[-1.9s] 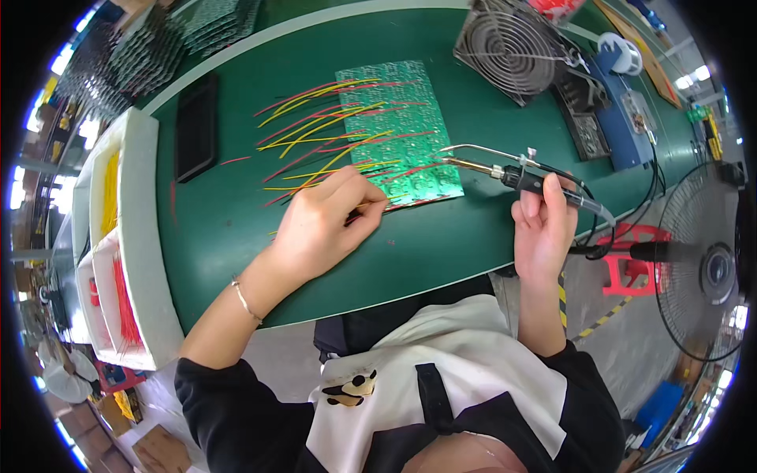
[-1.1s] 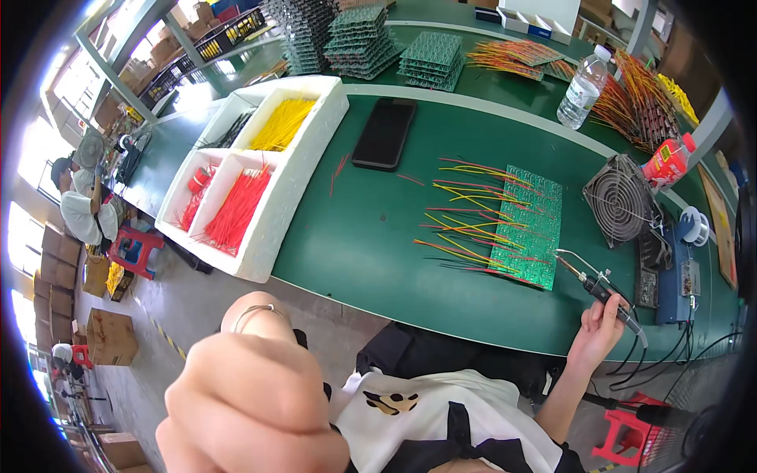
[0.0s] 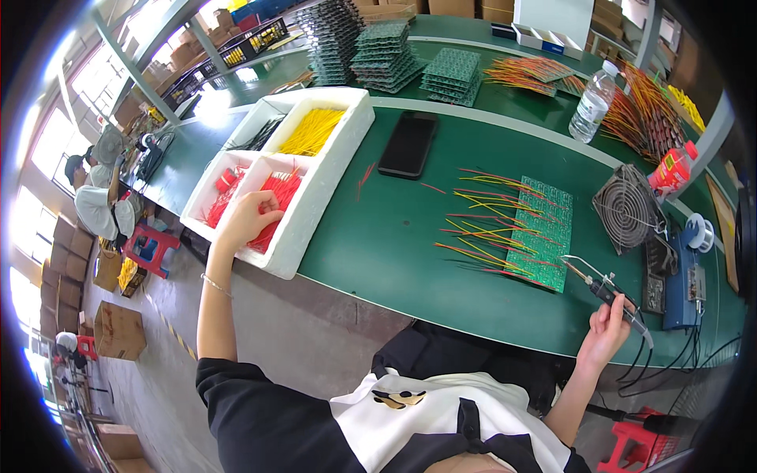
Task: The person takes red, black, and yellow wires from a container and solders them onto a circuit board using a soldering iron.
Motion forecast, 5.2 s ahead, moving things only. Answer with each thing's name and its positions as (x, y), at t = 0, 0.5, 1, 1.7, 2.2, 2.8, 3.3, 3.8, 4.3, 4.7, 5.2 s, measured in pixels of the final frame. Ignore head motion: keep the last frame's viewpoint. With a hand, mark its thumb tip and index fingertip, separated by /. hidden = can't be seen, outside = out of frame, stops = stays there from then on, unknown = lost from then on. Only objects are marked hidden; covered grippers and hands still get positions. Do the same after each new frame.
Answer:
soldering iron: (606, 294) (608, 291) (608, 290) (609, 288) (616, 295) (611, 233) (599, 237) (597, 239) stops
green circuit board with wires: (541, 233) (541, 233) (541, 233) (541, 233) (541, 256) (536, 264) stops
small bunch of red wires: hidden (251, 187) (238, 181) (474, 107) (538, 182) (502, 174) (497, 188) stops
left hand: (280, 215)/(272, 214) (258, 190)/(260, 190) (247, 184)/(244, 190) (466, 115)/(463, 112) (531, 186)/(528, 182) (512, 176)/(508, 180) (505, 205)/(503, 204) stops
right hand: (622, 298)/(615, 294) (626, 296)/(617, 295) (625, 297)/(617, 294) (623, 296)/(619, 292) (631, 302)/(623, 297) (623, 231)/(618, 232) (611, 234)/(609, 236) (610, 236)/(606, 237) (609, 237)/(609, 242) stops

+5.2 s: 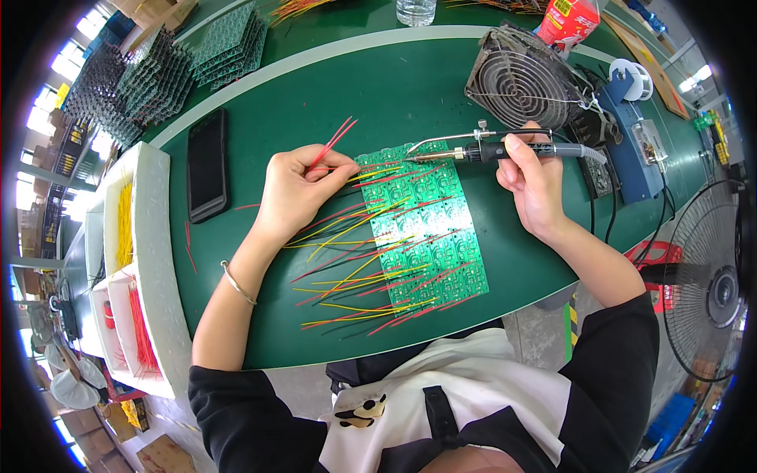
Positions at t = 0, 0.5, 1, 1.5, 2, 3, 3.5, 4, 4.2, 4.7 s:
soldering iron: (493, 151) (493, 152) (493, 152) (493, 153) (497, 148) (492, 154) (495, 153) (501, 147) (502, 147) (514, 168)
small bunch of red wires: (324, 153) (324, 152) (325, 150) (326, 149) (325, 149) (326, 148) (325, 149) (324, 145) (301, 122) (335, 178)
left hand: (346, 170)/(346, 169) (348, 168)/(346, 169) (347, 168)/(346, 168) (347, 169)/(346, 169) (347, 168)/(345, 168) (348, 167)/(346, 167) (348, 168)/(347, 167) (344, 161)/(344, 162) (304, 127)/(318, 142) (347, 173)/(343, 172)
right hand: (510, 140)/(516, 147) (510, 141)/(517, 149) (510, 140)/(517, 148) (509, 139)/(516, 147) (516, 132)/(513, 138) (507, 140)/(519, 151) (510, 138)/(521, 149) (521, 132)/(522, 141) (521, 131)/(523, 142) (531, 154)/(529, 163)

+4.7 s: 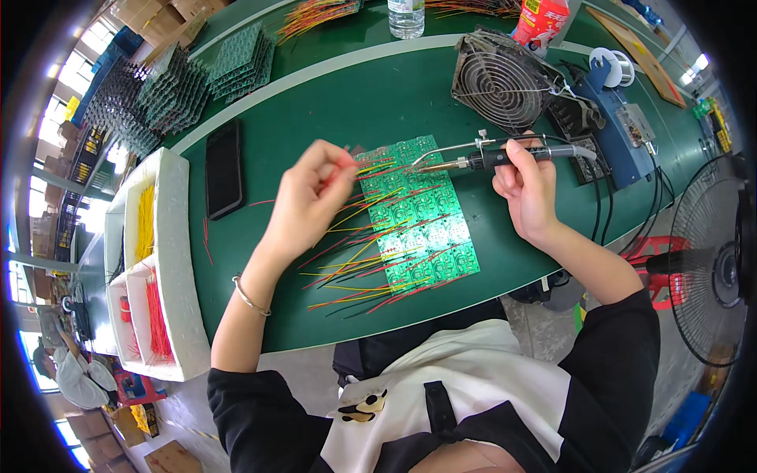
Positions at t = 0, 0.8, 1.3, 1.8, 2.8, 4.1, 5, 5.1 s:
small bunch of red wires: (336, 173) (346, 190) (356, 191) (365, 189) stops
left hand: (346, 169)/(342, 167) (366, 194)/(361, 197) (364, 193)/(361, 194) (368, 194)/(373, 185) (368, 192)/(371, 185) (370, 189)/(371, 179) unknown

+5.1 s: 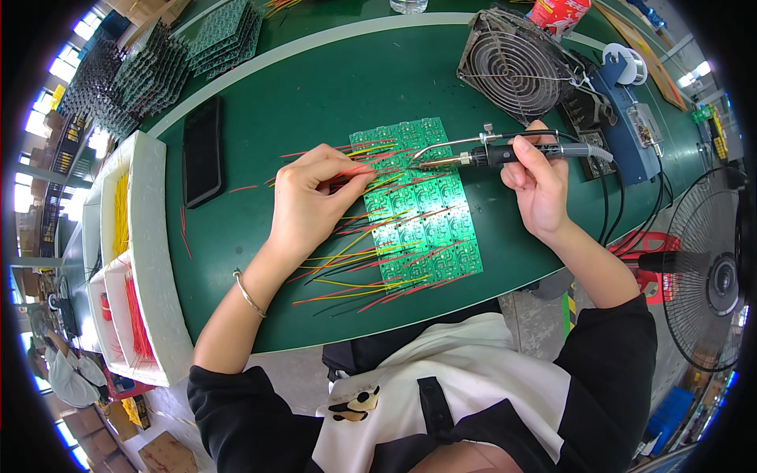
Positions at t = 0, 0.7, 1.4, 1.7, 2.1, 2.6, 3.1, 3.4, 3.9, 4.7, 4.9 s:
soldering iron: (499, 155) (521, 159) (507, 179) (530, 181) (526, 185) (525, 195) (531, 198) (519, 202) (514, 207) stops
small bunch of red wires: (360, 171) (273, 107) (325, 137) (305, 150) (334, 170) (352, 218) (351, 213) (364, 215) (371, 213) stops
left hand: (364, 177)/(365, 169) (280, 122)/(290, 114) (339, 155)/(334, 157) (312, 161)/(312, 163) (329, 184)/(327, 183) (361, 213)/(356, 212) (361, 215)/(357, 211) (370, 216)/(368, 213) (363, 219)/(364, 211) (369, 211)/(376, 202) (368, 213)/(373, 203)
right hand: (521, 137)/(524, 149) (542, 147)/(544, 159) (523, 178)/(518, 176) (553, 177)/(543, 188) (549, 183)/(538, 184) (546, 193)/(537, 188) (555, 190)/(547, 199) (541, 193)/(537, 203) (536, 198)/(537, 211) stops

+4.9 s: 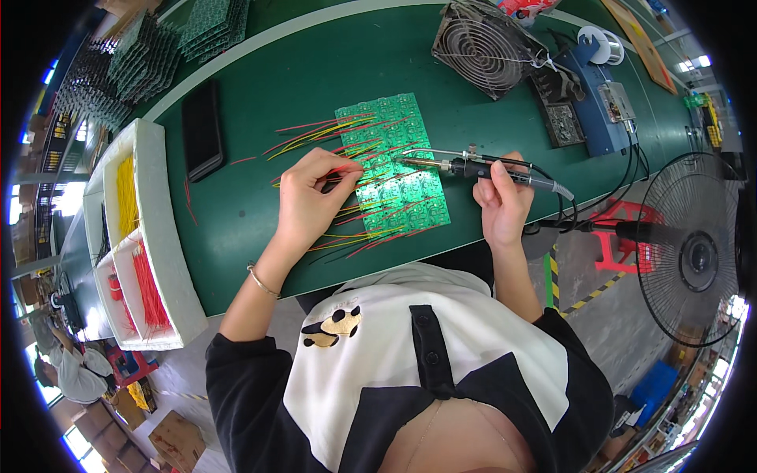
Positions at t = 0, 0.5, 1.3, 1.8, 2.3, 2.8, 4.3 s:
soldering iron: (477, 169) (475, 168) (473, 170) (472, 171) (473, 170) (472, 170) (508, 178)
small bunch of red wires: (357, 171) (356, 170) (356, 170) (356, 170) (356, 170) (355, 169) (329, 166)
left hand: (353, 176)/(356, 167) (352, 176)/(355, 168) (352, 176)/(357, 166) (352, 177)/(358, 167) (352, 174)/(358, 163) (352, 174)/(360, 162) (324, 187)/(324, 167)
right hand: (495, 163)/(500, 176) (492, 163)/(498, 174) (491, 163)/(500, 179) (489, 165)/(497, 177) (491, 164)/(498, 176) (489, 164)/(495, 173) (528, 176)/(511, 169)

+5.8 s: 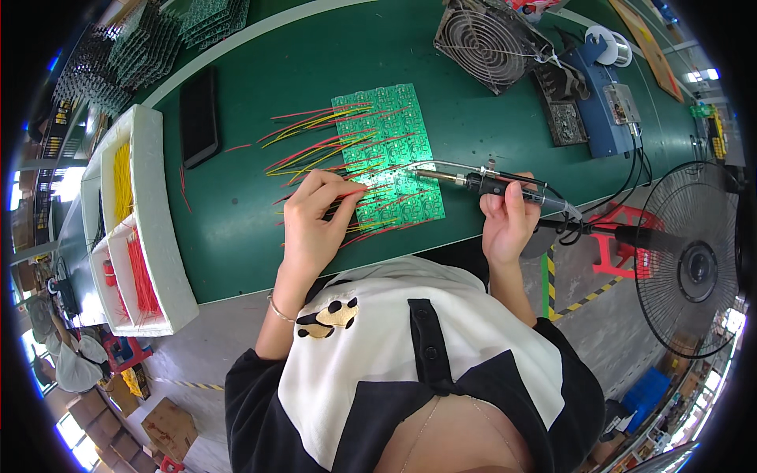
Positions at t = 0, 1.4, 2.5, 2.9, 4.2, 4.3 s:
right hand: (514, 184)/(506, 183) (504, 179)/(491, 180) (505, 179)/(493, 181) (522, 182)/(506, 185) stops

